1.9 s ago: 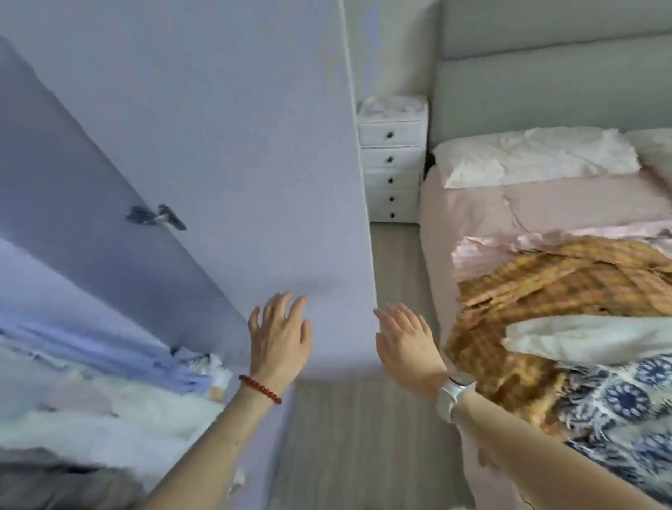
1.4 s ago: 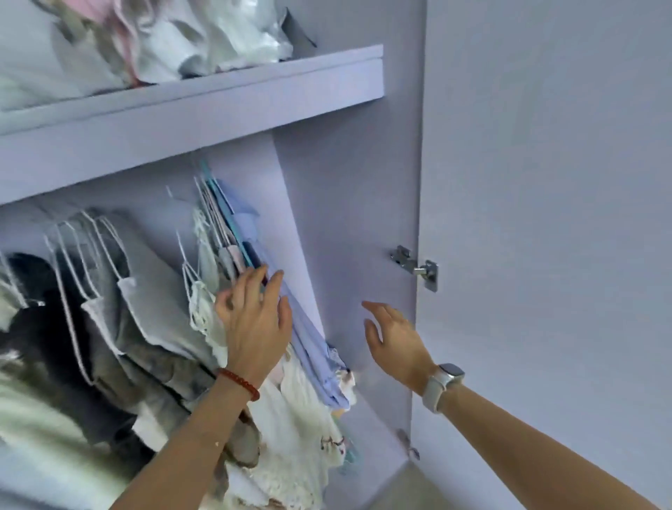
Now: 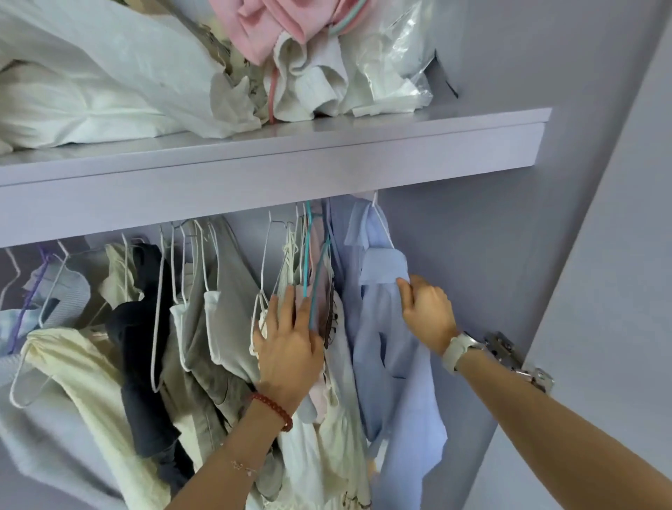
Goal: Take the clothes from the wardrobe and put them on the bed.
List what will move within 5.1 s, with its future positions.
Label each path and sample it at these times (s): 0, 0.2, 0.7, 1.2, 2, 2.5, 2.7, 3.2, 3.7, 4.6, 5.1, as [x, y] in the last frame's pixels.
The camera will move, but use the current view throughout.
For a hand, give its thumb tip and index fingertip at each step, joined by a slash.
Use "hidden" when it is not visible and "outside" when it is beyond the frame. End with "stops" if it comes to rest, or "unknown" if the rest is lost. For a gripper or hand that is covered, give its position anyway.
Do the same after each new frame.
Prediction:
lavender-blue button shirt on hanger: [394, 368] [412, 394] outside outside outside outside outside outside stops
cream dress on teal hanger: [341, 421] [341, 421] [341, 421] [341, 421] [341, 421] [341, 421] [341, 421] [341, 421] [341, 421] [344, 405] [348, 385]
left hand: [311, 333]/[308, 303] [350, 323]/[349, 292] outside unknown
right hand: [402, 276]/[406, 292] [455, 351]/[464, 371] outside unknown

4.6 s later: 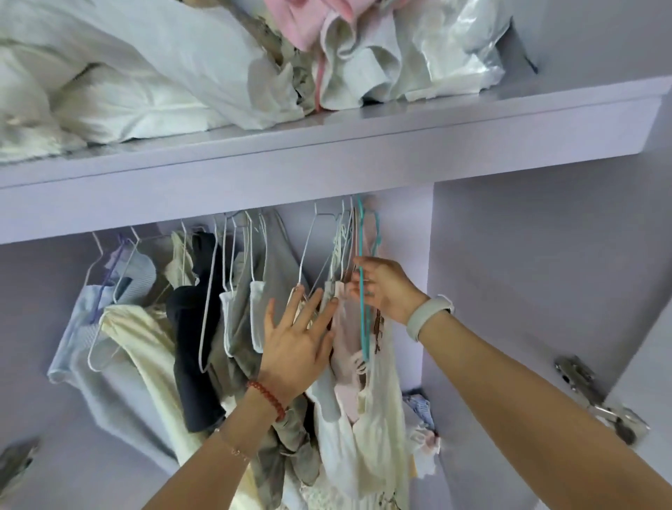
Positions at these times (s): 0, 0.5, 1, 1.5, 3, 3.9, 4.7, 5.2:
cream dress on teal hanger: [380, 410] [387, 390] [403, 462] outside hidden hidden hidden hidden
left hand: [326, 330]/[330, 303] [330, 327]/[333, 306] [394, 383]/[376, 334] outside unknown
right hand: [356, 260]/[350, 261] [426, 260]/[410, 260] [588, 454]/[577, 457] unknown

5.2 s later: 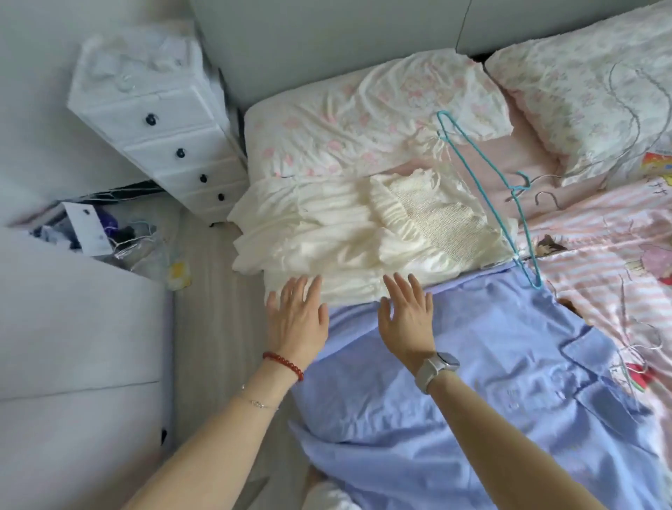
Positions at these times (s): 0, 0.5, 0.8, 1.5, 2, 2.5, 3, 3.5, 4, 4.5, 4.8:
left hand: [318, 313]/[315, 283] outside outside unknown
right hand: [383, 297]/[382, 282] outside outside unknown

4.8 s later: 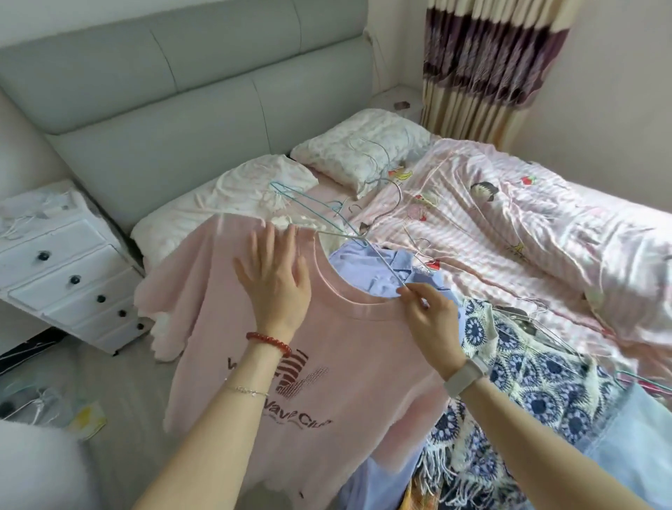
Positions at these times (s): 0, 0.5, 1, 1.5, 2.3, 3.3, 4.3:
pink printed T-shirt on hanger: [304, 373] [356, 331] [357, 334] [350, 328] stops
left hand: [299, 256]/[291, 228] [380, 310]/[374, 291] [363, 313]/[361, 296] [287, 489]/[276, 463] unknown
right hand: [403, 289]/[397, 295] [445, 270]/[439, 270] [419, 280]/[421, 268] [324, 434]/[315, 407] unknown

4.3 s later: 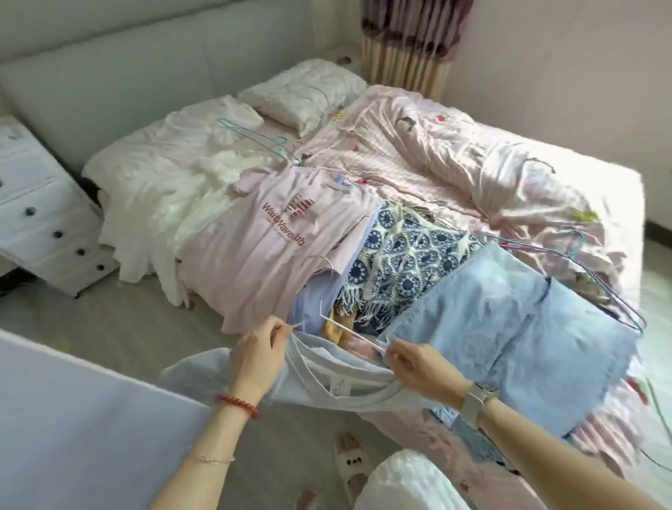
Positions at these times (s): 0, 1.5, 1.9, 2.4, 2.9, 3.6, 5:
gray-blue dog-print T-shirt on hanger: [320, 384] [413, 291] [398, 297] stops
left hand: [286, 325]/[285, 336] [408, 244]/[409, 230] [366, 214]/[364, 201] [123, 446]/[117, 438] unknown
right hand: [387, 352]/[390, 362] [447, 239]/[457, 233] [411, 209]/[412, 202] [208, 372]/[190, 360] outside unknown

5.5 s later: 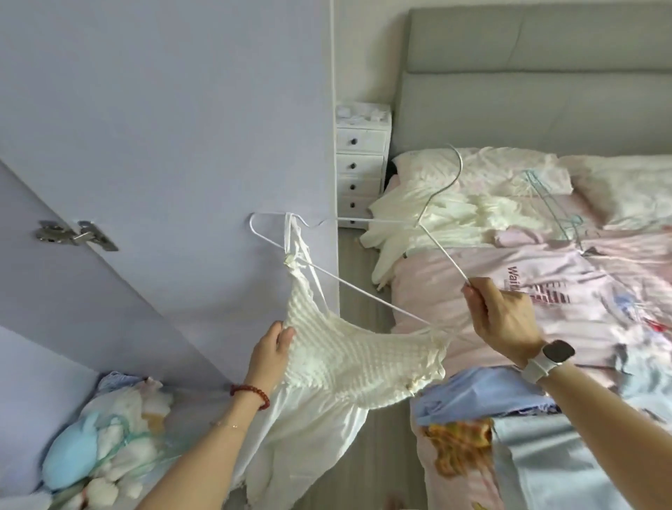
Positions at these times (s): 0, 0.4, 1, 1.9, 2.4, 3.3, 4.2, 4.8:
white knit-bodice dress on white hanger: [326, 400] [427, 384] [428, 227] [544, 117] [489, 199] [503, 177] [503, 177] hidden
left hand: [289, 329]/[284, 344] [424, 288]/[426, 304] [392, 119]/[396, 134] [591, 30]/[583, 40] [518, 201]/[519, 192] [467, 192]/[466, 181] [199, 449]/[185, 445] unknown
right hand: [465, 281]/[465, 286] [644, 323]/[628, 331] [560, 150]/[550, 161] outside/[663, 98] [589, 205]/[585, 210] [520, 188]/[519, 193] [266, 385]/[251, 374] outside

